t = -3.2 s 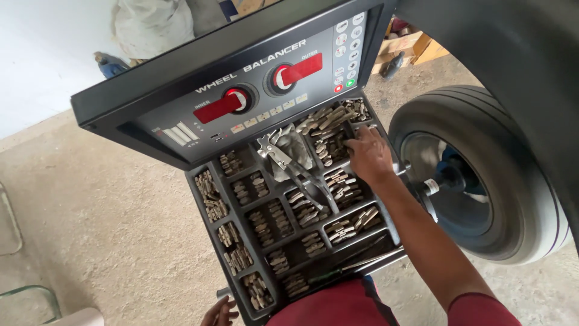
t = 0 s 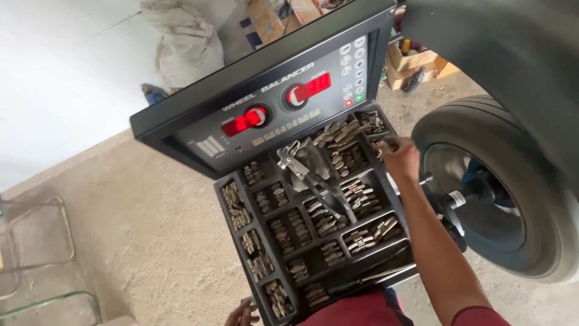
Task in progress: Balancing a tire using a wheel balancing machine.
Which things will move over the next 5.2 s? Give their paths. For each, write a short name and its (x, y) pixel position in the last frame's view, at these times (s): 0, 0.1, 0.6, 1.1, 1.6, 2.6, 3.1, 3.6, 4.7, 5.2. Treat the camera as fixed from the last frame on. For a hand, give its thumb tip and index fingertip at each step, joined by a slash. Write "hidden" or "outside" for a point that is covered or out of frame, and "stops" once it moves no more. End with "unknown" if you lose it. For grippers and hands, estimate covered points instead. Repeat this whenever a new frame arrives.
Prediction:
wheel weight pliers with black handles: (308, 177) (308, 177) (309, 153) (314, 161) (396, 219) (399, 250) (386, 250) (387, 251) (382, 244) (386, 247)
right hand: (380, 145)/(384, 144) (388, 140)/(394, 135) (312, 177)/(321, 152) (323, 165)/(325, 153) (381, 249)/(392, 220) (369, 268)/(374, 280) (366, 263)/(369, 272) (366, 264)/(369, 274) (372, 259)/(384, 235) (379, 264)/(384, 253)

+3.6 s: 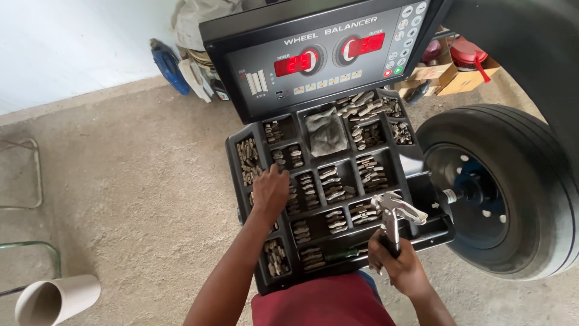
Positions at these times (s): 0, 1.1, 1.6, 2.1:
wheel weight pliers with black handles: (392, 231) (386, 227) (387, 233) (386, 244)
small metal clip-on wheel weight: hidden (312, 205) (307, 207) (278, 237)
left hand: (281, 181)/(282, 180) (308, 205)/(312, 198) (301, 207)/(310, 197) (271, 230)/(280, 231)
right hand: (372, 241)/(373, 251) (377, 239)/(388, 219) (381, 246)/(386, 238) (384, 255)/(394, 235)

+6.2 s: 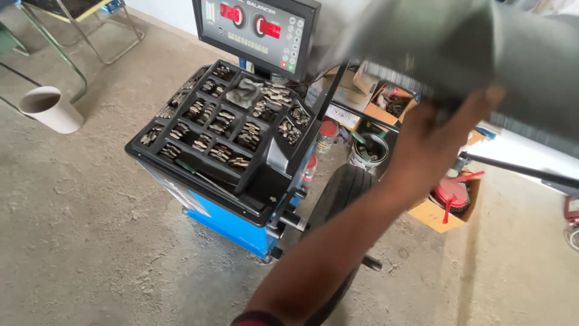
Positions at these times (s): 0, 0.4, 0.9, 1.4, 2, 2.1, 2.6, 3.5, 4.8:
wheel weight pliers with black handles: hidden hidden hidden (438, 298) (464, 274) (452, 284) (456, 294) (483, 309) hidden
black wheel guard hood: (470, 63) (506, 71) (549, 79) outside stops
small metal clip-on wheel weight: hidden hidden hidden (408, 232) (398, 262) (399, 264) (403, 261) (364, 311) (335, 254)

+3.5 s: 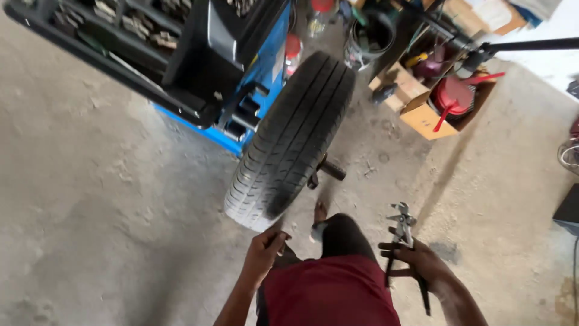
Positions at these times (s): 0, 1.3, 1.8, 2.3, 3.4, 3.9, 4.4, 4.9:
wheel weight pliers with black handles: (406, 243) hidden hidden hidden outside (267, 318) (260, 301) (253, 295)
small metal clip-on wheel weight: (282, 237) (296, 177) (294, 215) (330, 302) outside outside hidden hidden
left hand: (284, 234)/(291, 240) (299, 186)/(293, 183) (297, 209)/(294, 213) (333, 300)/(333, 298) outside outside outside/(255, 321) outside

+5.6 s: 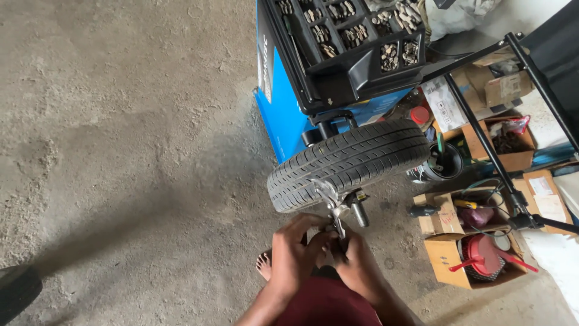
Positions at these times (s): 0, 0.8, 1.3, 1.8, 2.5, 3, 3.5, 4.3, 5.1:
wheel weight pliers with black handles: (337, 222) (348, 210) (388, 148) (382, 137) (373, 136) (399, 129) (400, 125) (409, 120) (413, 121)
small metal clip-on wheel weight: (318, 231) (318, 204) (341, 171) (353, 158) (289, 166) hidden hidden hidden hidden
left hand: (330, 235)/(325, 218) (312, 195)/(326, 194) (345, 172)/(347, 164) (363, 164)/(362, 144) (292, 163)/(295, 160) (286, 149)/(286, 148) (294, 143)/(292, 142) (328, 121)/(326, 120) (278, 154)/(277, 152)
right hand: (328, 244)/(327, 237) (334, 221)/(342, 215) (376, 167)/(368, 170) (366, 159)/(364, 159) (361, 154)/(361, 145) (399, 137)/(409, 127) (403, 130)/(409, 123) (405, 124)/(409, 123) (407, 128)/(412, 128)

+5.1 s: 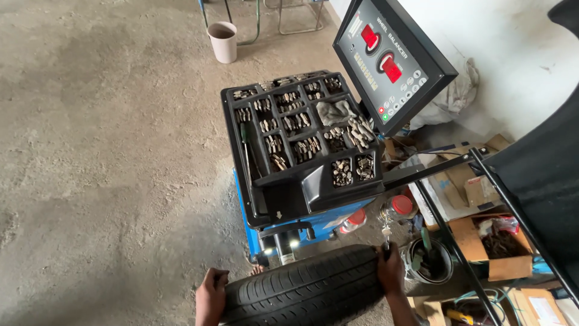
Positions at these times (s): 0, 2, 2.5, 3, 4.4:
wheel weight pliers with black handles: (386, 239) hidden hidden hidden (310, 265)
car wheel with black tire: (303, 290) hidden (288, 306) stops
small metal clip-on wheel weight: hidden (277, 278) (288, 290) (292, 291) (288, 295)
left hand: (224, 276)/(224, 273) (277, 280)/(273, 281) (289, 289)/(288, 287) (289, 291)/(295, 288) (286, 294)/(286, 286)

